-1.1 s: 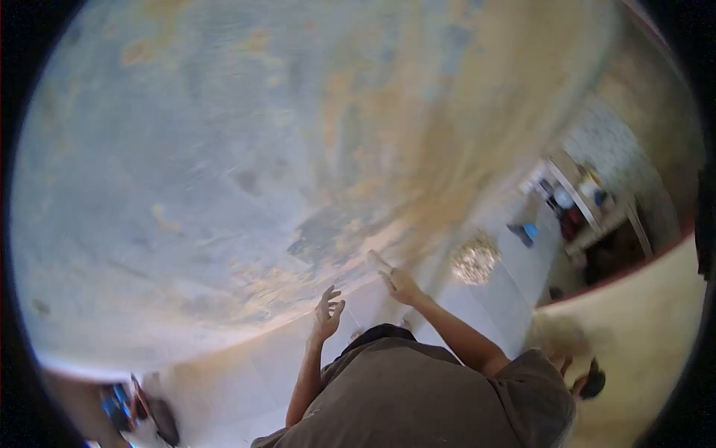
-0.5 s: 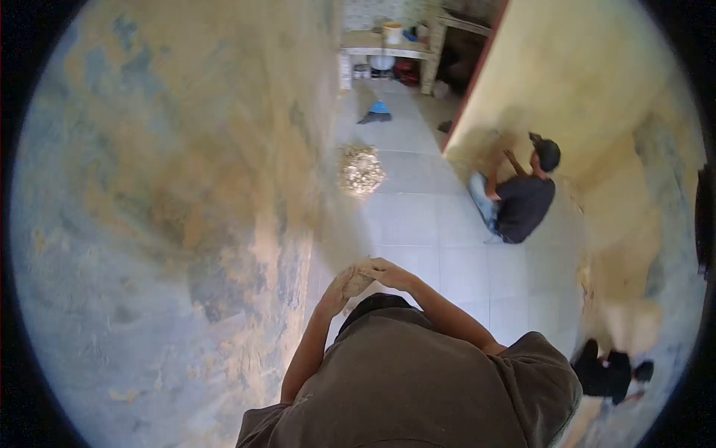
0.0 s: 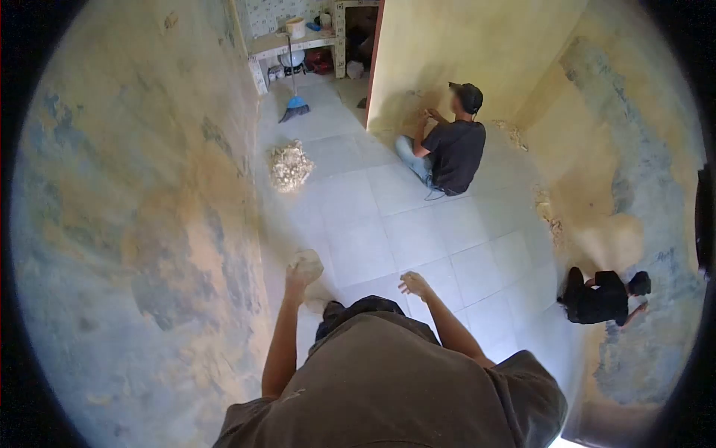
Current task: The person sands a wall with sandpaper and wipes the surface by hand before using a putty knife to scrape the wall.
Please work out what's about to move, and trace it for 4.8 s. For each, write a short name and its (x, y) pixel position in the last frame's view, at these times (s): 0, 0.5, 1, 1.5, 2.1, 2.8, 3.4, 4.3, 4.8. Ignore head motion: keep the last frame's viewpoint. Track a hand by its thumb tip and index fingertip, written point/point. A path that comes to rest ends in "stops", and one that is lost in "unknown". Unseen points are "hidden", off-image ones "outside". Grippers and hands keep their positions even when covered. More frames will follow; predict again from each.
dusty sandpaper sheet: (307, 267) (369, 312) (432, 313) (378, 275) (344, 262) (338, 227) (326, 160) (331, 134) (305, 128)
left hand: (302, 259)/(307, 253) (371, 303)/(377, 308) (447, 326)/(444, 325) (378, 289)/(372, 264) (343, 263)/(340, 250) (340, 233)/(333, 224) (327, 158)/(321, 152) (275, 147)/(276, 148) (298, 139)/(303, 139)
right hand: (400, 275)/(399, 279) (433, 333)/(433, 336) (437, 310)/(428, 324) (381, 276)/(380, 284) (341, 251)/(338, 258) (341, 223)/(337, 230) (325, 160)/(328, 168) (334, 133)/(331, 139) (309, 130)/(305, 136)

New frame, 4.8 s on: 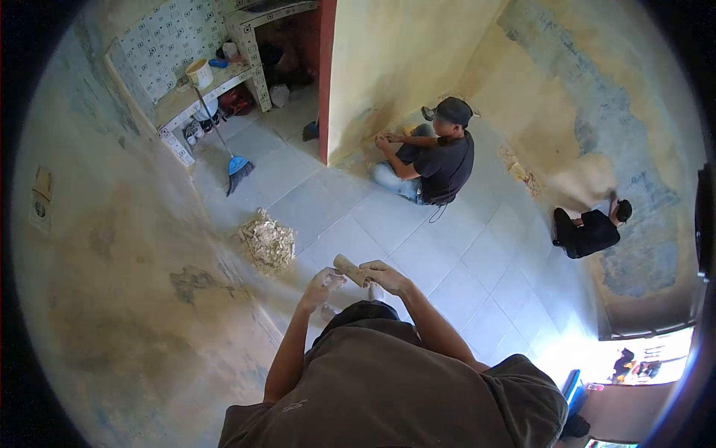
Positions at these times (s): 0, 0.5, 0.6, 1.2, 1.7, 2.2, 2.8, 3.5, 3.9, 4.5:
dusty sandpaper sheet: (351, 271) (347, 275) (346, 275) (340, 279) (340, 294) (394, 286) (492, 309) (562, 236) (561, 196) (543, 131)
left hand: (342, 281)/(342, 273) (332, 277)/(335, 272) (331, 276)/(335, 272) (335, 286)/(333, 286) (329, 289)/(331, 293) (358, 289)/(358, 282) (494, 304)/(492, 302) (564, 233)/(563, 233) (559, 193)/(556, 190) (537, 132)/(534, 132)
right hand: (360, 273)/(359, 282) (358, 270)/(348, 275) (358, 271)/(348, 275) (354, 275)/(351, 273) (348, 282)/(344, 274) (401, 283)/(398, 281) (498, 310)/(493, 308) (567, 242)/(564, 242) (569, 196)/(567, 197) (547, 130)/(546, 130)

